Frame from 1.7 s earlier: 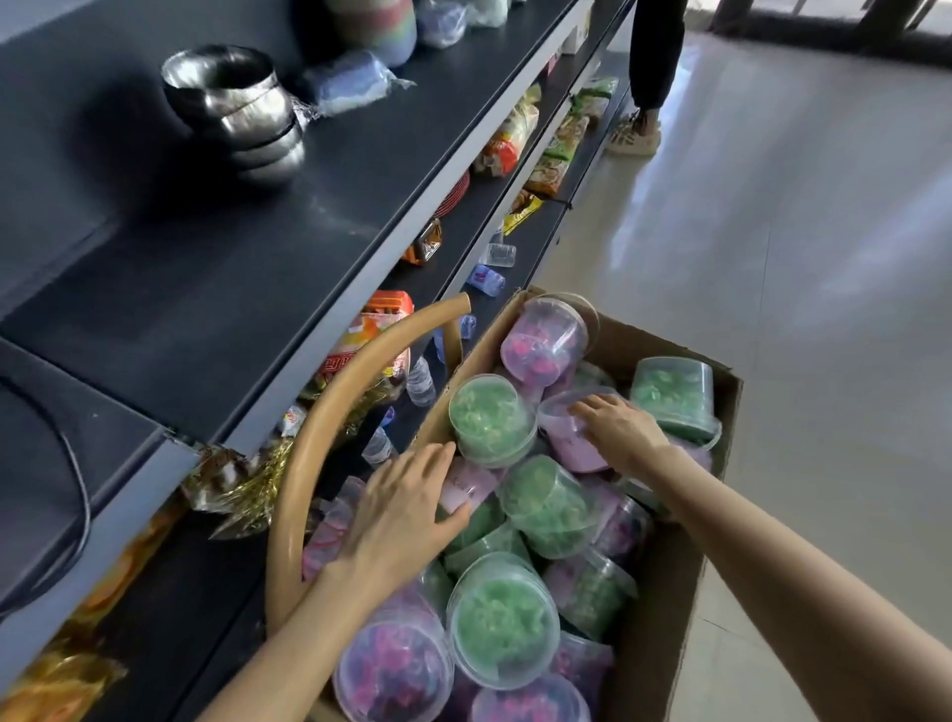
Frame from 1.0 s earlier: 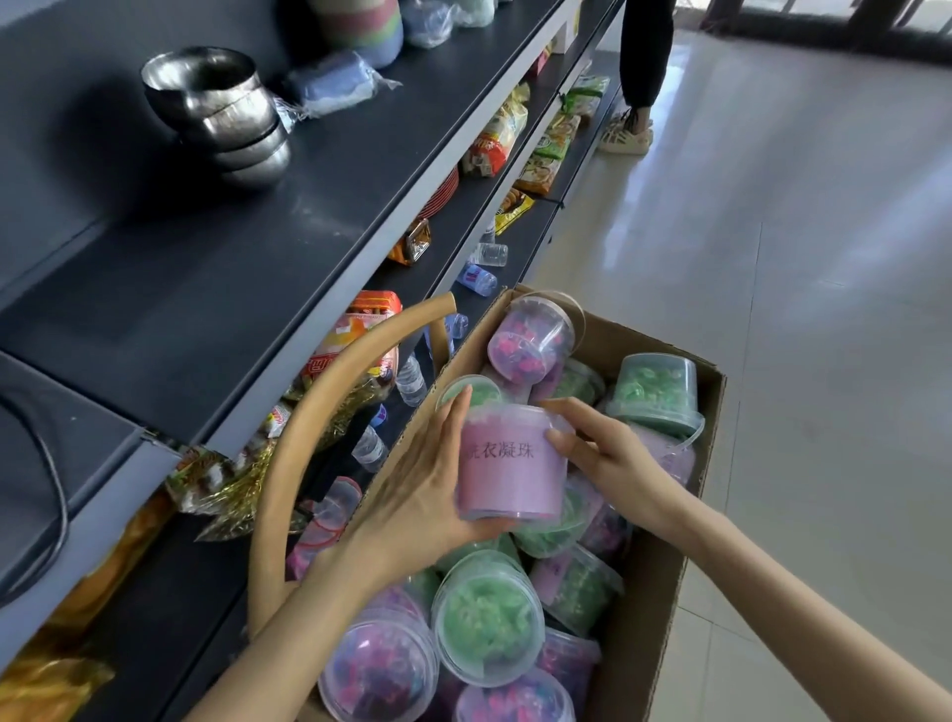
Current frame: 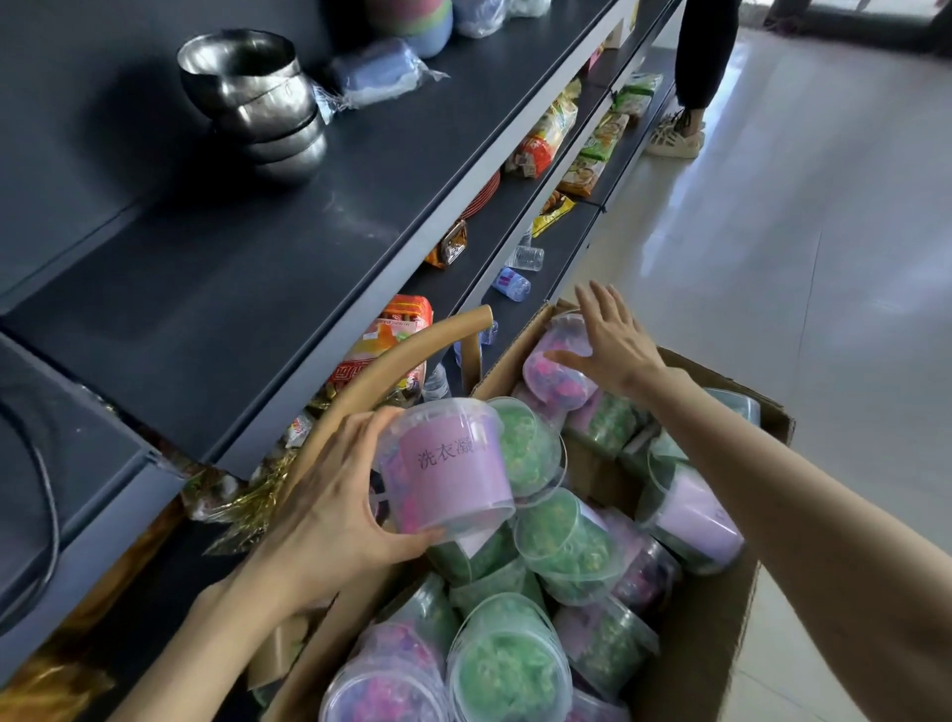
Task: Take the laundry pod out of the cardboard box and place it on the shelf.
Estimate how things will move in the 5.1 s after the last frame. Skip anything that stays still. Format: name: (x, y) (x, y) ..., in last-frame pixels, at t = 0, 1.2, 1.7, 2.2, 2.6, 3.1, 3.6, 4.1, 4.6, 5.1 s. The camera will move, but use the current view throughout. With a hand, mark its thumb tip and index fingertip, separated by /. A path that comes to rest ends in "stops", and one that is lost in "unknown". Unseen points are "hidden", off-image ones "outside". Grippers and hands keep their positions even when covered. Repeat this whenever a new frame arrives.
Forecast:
pink laundry pod tub: (445, 467) (352, 575) hidden hidden hidden hidden hidden hidden hidden hidden
pink laundry pod tub: (561, 365) (606, 443) hidden hidden hidden hidden hidden hidden hidden hidden
left hand: (453, 540)/(401, 403) (349, 721)/(316, 488) unknown
right hand: (545, 351)/(579, 280) (597, 493)/(656, 398) outside/(758, 535) unknown

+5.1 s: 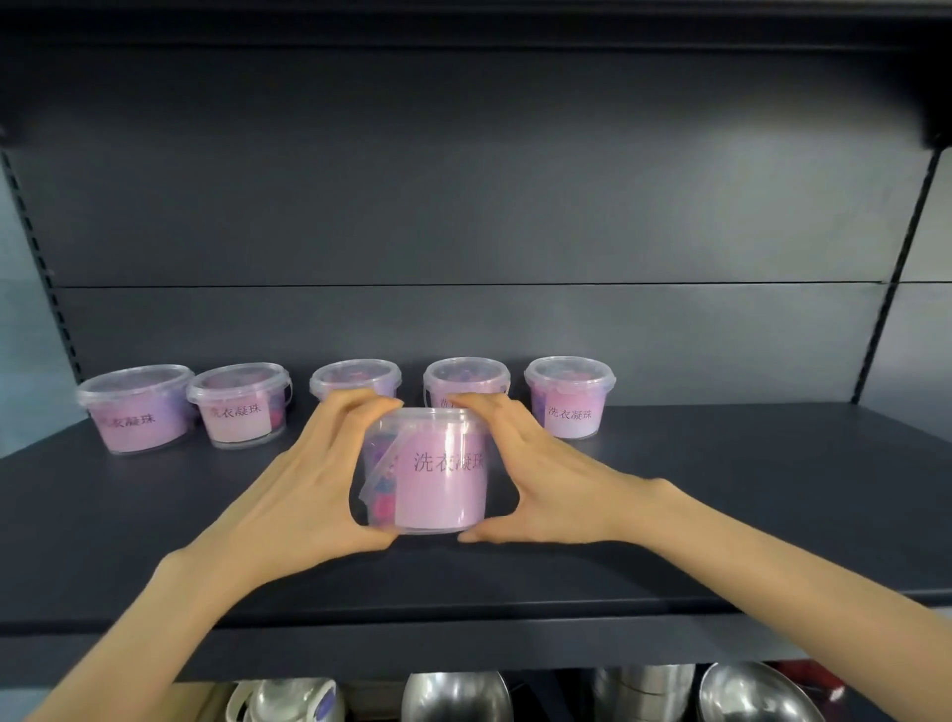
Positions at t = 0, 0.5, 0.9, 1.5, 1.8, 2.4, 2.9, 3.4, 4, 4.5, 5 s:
pink laundry pod tub: (425, 469) (529, 448) (670, 380) (665, 395) (665, 394) (665, 394) (665, 394) hidden hidden hidden hidden
left hand: (400, 541)/(400, 402) (495, 511)/(498, 371) (474, 399)/(483, 368) (475, 412)/(479, 368) (472, 422)/(471, 368) (596, 502)/(585, 466) outside/(863, 606) outside outside outside outside
right hand: (458, 536)/(443, 396) (547, 502)/(538, 394) (680, 429)/(679, 343) (684, 430)/(680, 363) (687, 428)/(684, 359) (951, 540)/outside outside unknown

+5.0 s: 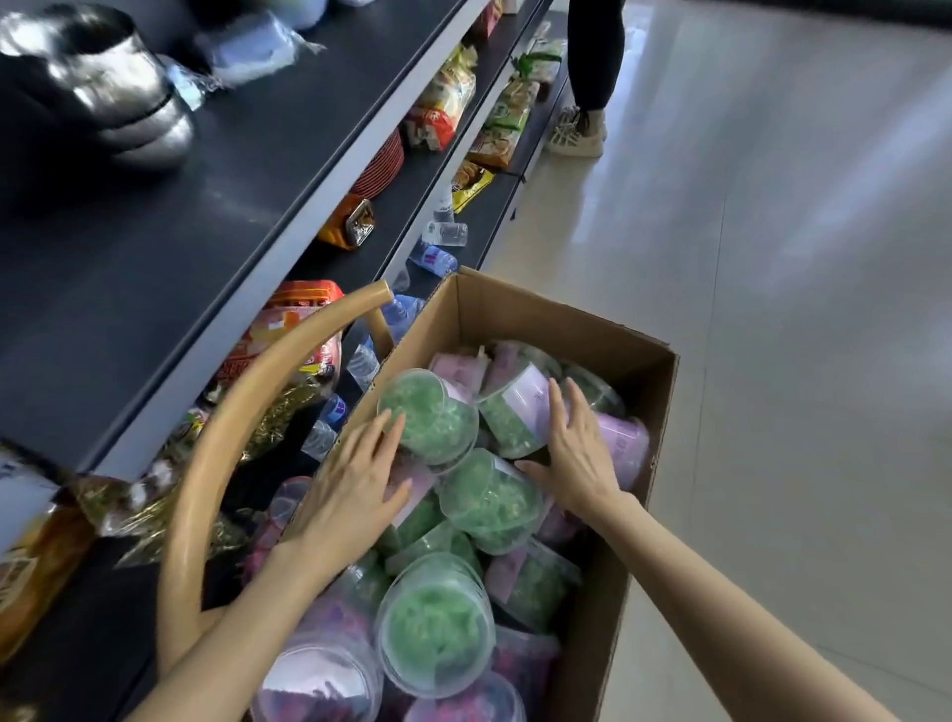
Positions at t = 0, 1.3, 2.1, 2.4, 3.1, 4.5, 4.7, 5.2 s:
green laundry pod tub: (518, 411) (440, 483) (268, 483) (261, 492) outside hidden hidden hidden
green laundry pod tub: (428, 415) (428, 415) (424, 415) (419, 423) (311, 366) hidden hidden hidden
left hand: (417, 478)/(399, 411) (415, 564)/(430, 462) (281, 557)/(196, 444) (280, 566)/(191, 455) outside unknown
right hand: (514, 461)/(553, 380) (464, 452)/(447, 515) (412, 389)/(466, 412) (407, 416)/(465, 396) (298, 453)/(333, 276) unknown

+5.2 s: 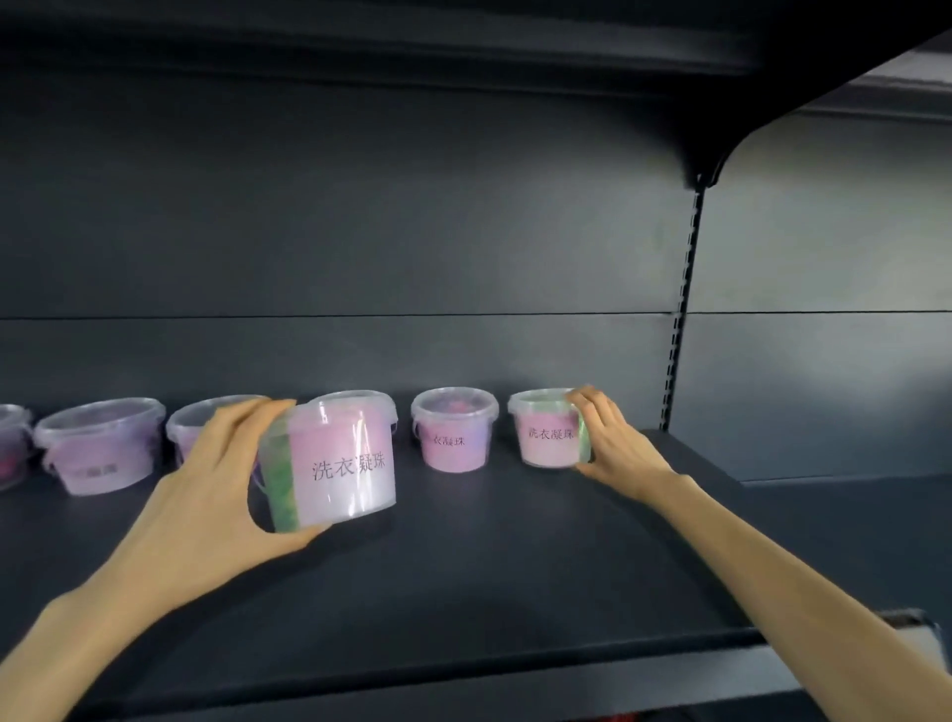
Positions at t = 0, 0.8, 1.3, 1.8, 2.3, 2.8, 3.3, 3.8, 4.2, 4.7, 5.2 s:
green laundry pod tub: (329, 463) (378, 460) (435, 466) (588, 413) (639, 423) (630, 421) (630, 421) (630, 421) (630, 421) hidden hidden
left hand: (327, 539)/(312, 401) (371, 541)/(372, 397) (415, 543)/(418, 411) (451, 446)/(462, 396) (445, 422)/(462, 399) (418, 440)/(431, 401) (493, 515)/(504, 454) outside/(656, 630) outside outside outside
right hand: (573, 457)/(568, 396) (469, 516)/(477, 379) (451, 536)/(458, 411) (583, 466)/(601, 372) (639, 459)/(641, 395) (619, 457)/(642, 391) (712, 596)/(773, 479) outside outside unknown

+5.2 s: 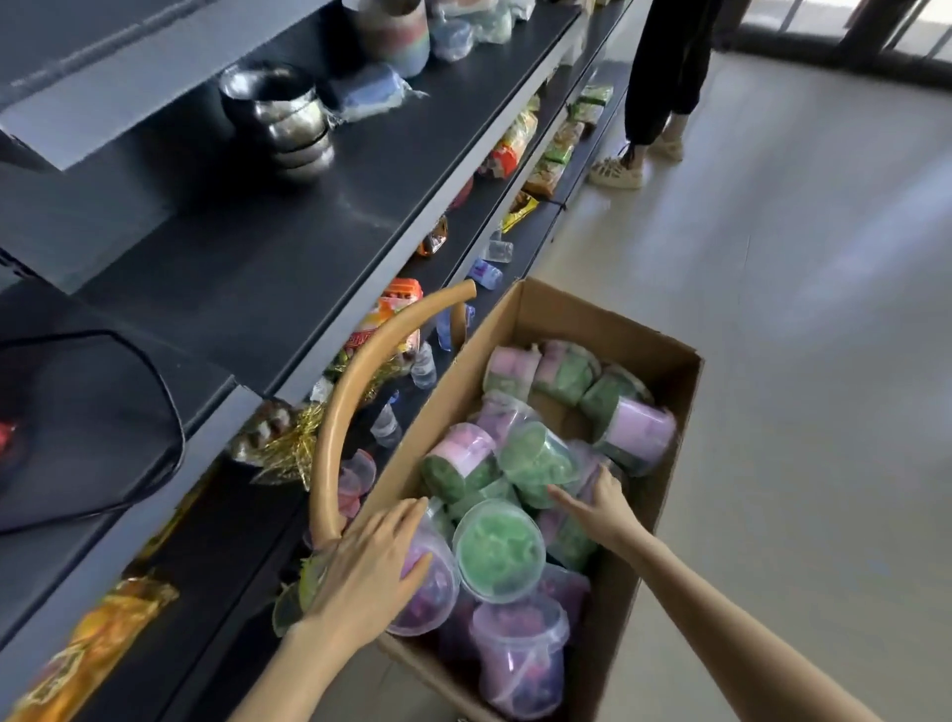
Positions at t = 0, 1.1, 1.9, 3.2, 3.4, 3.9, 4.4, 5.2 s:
green laundry pod tub: (540, 463) (467, 475) (478, 450) (451, 427) (424, 434) (401, 453) (341, 448) hidden
green laundry pod tub: (635, 433) (635, 433) (631, 426) (582, 415) (579, 415) (594, 411) (559, 398) hidden
left hand: (429, 564)/(421, 532) (461, 525)/(453, 412) (478, 494)/(459, 402) (454, 476)/(422, 381) (437, 496)/(401, 391) (409, 512)/(377, 405) (350, 527)/(315, 389) unknown
right hand: (538, 489)/(583, 470) (490, 528)/(481, 428) (605, 440)/(661, 412) (577, 434)/(616, 403) (572, 431)/(599, 406) (612, 406)/(611, 391) (589, 373)/(584, 367) unknown

